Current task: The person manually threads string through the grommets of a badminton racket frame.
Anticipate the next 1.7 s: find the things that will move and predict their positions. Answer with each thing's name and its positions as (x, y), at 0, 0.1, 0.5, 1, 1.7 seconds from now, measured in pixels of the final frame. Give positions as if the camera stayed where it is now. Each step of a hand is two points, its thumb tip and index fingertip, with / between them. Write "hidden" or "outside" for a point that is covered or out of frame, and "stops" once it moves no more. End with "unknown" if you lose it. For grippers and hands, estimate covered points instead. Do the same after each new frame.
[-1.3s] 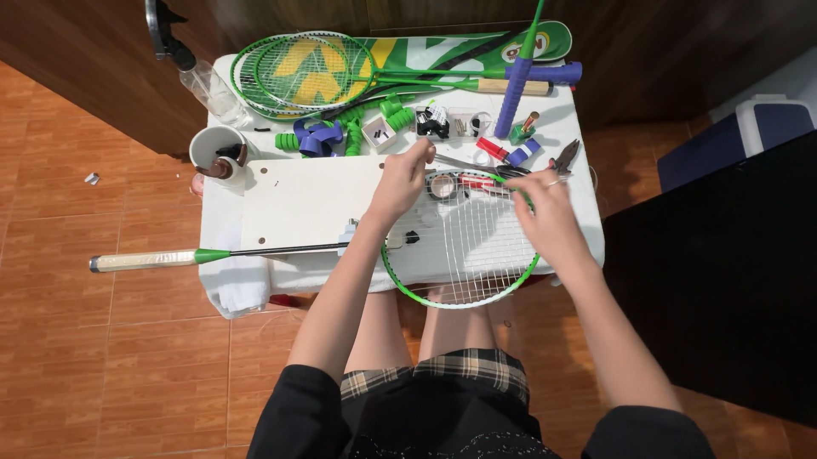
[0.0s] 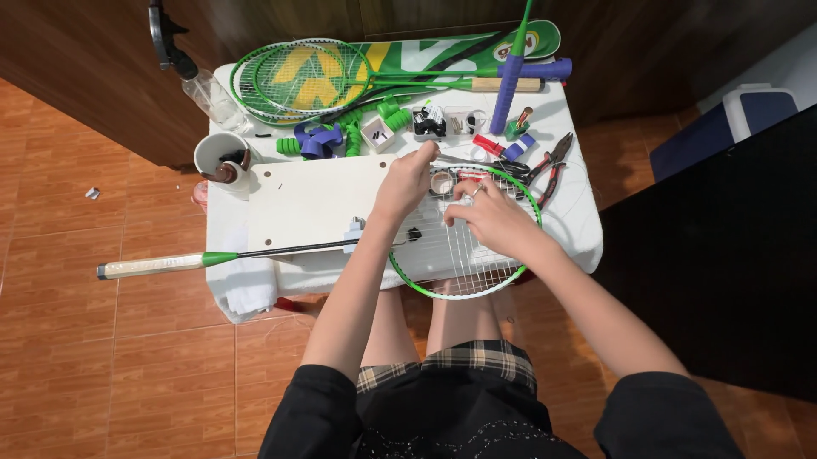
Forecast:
thin white racket string: (446, 191) (446, 191) (446, 184) (448, 172) (448, 207)
right hand: (473, 224)/(452, 225) (471, 222)/(452, 225) (473, 204)/(451, 204) (474, 197)/(453, 191) (480, 261)/(458, 260)

